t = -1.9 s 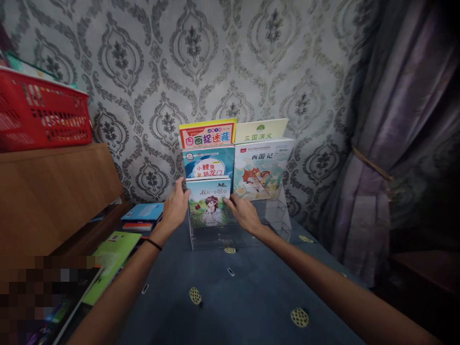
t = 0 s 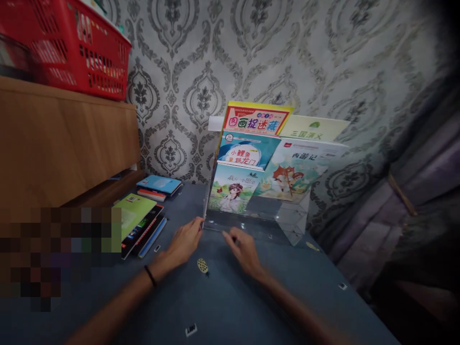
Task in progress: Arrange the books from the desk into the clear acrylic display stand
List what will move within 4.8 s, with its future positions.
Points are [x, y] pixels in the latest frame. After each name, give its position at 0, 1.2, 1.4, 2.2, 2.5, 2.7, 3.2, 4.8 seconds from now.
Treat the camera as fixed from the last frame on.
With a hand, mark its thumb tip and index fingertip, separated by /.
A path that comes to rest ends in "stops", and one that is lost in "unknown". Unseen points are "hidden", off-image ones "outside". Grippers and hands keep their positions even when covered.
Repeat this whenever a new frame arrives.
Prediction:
black and orange lion book: [70, 251] [70, 251] [71, 252] [93, 237] [176, 267] [181, 266] [198, 288] [203, 317]
left hand: [200, 231]/[205, 225] [142, 231]/[147, 222] [116, 235]/[114, 223] [76, 260]/[80, 261] [158, 271]/[155, 273] [162, 273]/[156, 273] [171, 251]/[175, 237] [170, 313]/[172, 305]
right hand: [225, 231]/[233, 245] [183, 246]/[194, 258] [183, 247]/[194, 258] [178, 251]/[179, 257] [188, 254]/[180, 250] [194, 255]/[187, 248] [201, 261]/[193, 262] [178, 284]/[164, 279]

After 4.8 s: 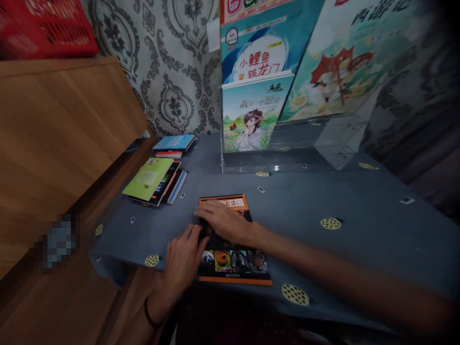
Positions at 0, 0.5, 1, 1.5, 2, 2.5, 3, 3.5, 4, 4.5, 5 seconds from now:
black and orange lion book: [230, 237] [231, 236] [228, 248] [222, 211] [217, 194] [221, 197] [218, 196] [213, 209] stops
right hand: [206, 218]/[193, 216] [204, 226]/[193, 214] [222, 217]/[224, 198] [222, 212]/[224, 193] [216, 195]/[218, 181] [233, 183]/[228, 170] [230, 183]/[224, 177] [225, 192]/[221, 180] [198, 204]/[191, 194] [197, 205]/[189, 203] [202, 255]/[188, 250]

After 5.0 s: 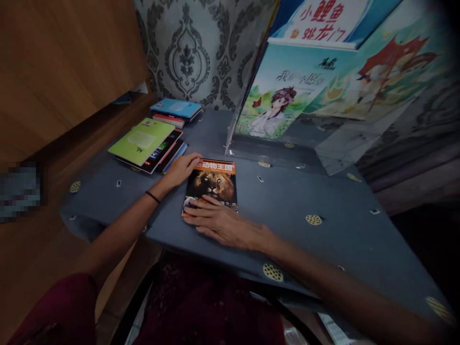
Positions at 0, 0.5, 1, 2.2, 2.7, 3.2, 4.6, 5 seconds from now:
black and orange lion book: [212, 188] [214, 189] [213, 189] [213, 188] [214, 189] [214, 186] [221, 192] [201, 153]
left hand: [199, 159]/[204, 160] [216, 162]/[220, 166] [215, 162]/[220, 164] [206, 159]/[211, 158] [201, 155]/[203, 158] [211, 162]/[212, 160] [207, 172]/[201, 168] [188, 142]/[178, 152]
right hand: [196, 230]/[181, 223] [220, 195]/[207, 189] [227, 186]/[219, 171] [222, 171]/[221, 160] [224, 171]/[225, 160] [226, 170]/[225, 159] [240, 166]/[235, 158] [247, 157]/[246, 154]

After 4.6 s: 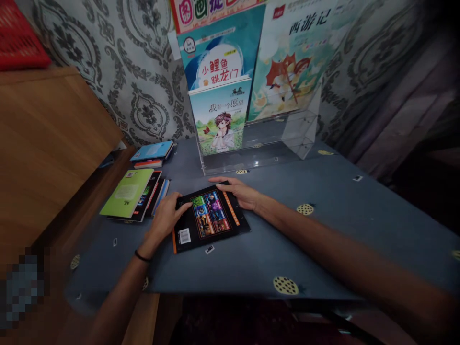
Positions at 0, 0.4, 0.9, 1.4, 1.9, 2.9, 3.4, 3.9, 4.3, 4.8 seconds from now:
black and orange lion book: [208, 217] [171, 192] [198, 201] [199, 209] [209, 209] [197, 188] [202, 176] [218, 138] [224, 121] [226, 130]
left hand: [190, 202]/[185, 200] [155, 189]/[152, 199] [212, 223]/[212, 226] [186, 198]/[183, 192] [190, 200]/[187, 191] [177, 189]/[170, 178] [188, 186]/[183, 184] [201, 154]/[194, 151] [202, 138]/[200, 140] [205, 143]/[205, 146]
right hand: [215, 187]/[209, 181] [218, 177]/[217, 174] [207, 186]/[197, 198] [205, 197]/[202, 191] [217, 162]/[218, 172] [218, 196]/[212, 184] [225, 183]/[218, 175] [243, 148]/[237, 147] [247, 131]/[243, 128] [245, 138]/[240, 132]

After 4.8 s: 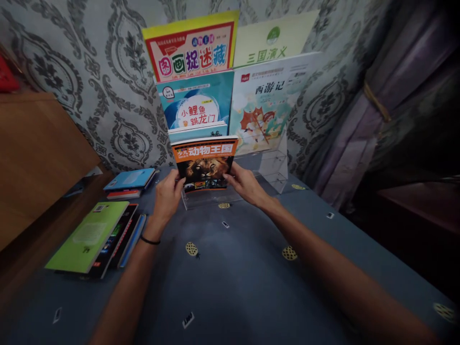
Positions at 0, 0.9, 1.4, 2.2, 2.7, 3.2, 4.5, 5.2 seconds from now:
black and orange lion book: [205, 166] [203, 179] stops
left hand: [184, 178]/[184, 181] [180, 180]/[179, 176] [179, 181]/[180, 180] [179, 181]/[181, 182] [180, 182]/[180, 182] [180, 183]/[180, 182] [182, 181]/[175, 175] [179, 181]/[180, 186]
right hand: [224, 174]/[219, 168] [222, 181]/[223, 180] [222, 182]/[223, 179] [224, 184]/[224, 182] [223, 185]/[225, 184] [223, 185]/[224, 185] [224, 181]/[226, 177] [224, 181]/[227, 185]

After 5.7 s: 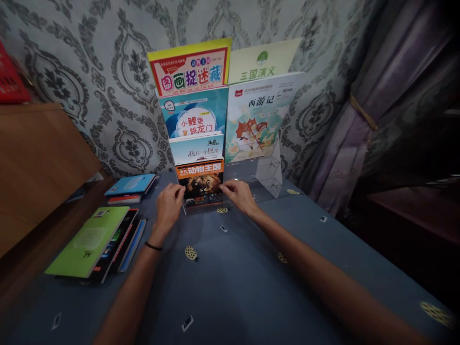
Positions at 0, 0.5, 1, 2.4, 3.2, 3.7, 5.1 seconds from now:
black and orange lion book: [201, 184] [202, 184] [202, 186] [205, 193] stops
lime green book: [89, 240] [89, 240] [89, 240] [85, 244] [182, 311] [197, 299] [199, 306]
left hand: [182, 187]/[184, 192] [184, 189]/[187, 194] [187, 199]/[189, 204] [74, 289]/[94, 250] outside outside/[199, 342] [169, 313]/[159, 273]
right hand: [221, 186]/[220, 192] [221, 188]/[217, 191] [218, 192]/[215, 195] [208, 237]/[203, 239] [198, 256]/[189, 257] [171, 292]/[165, 263] [195, 322]/[188, 277]

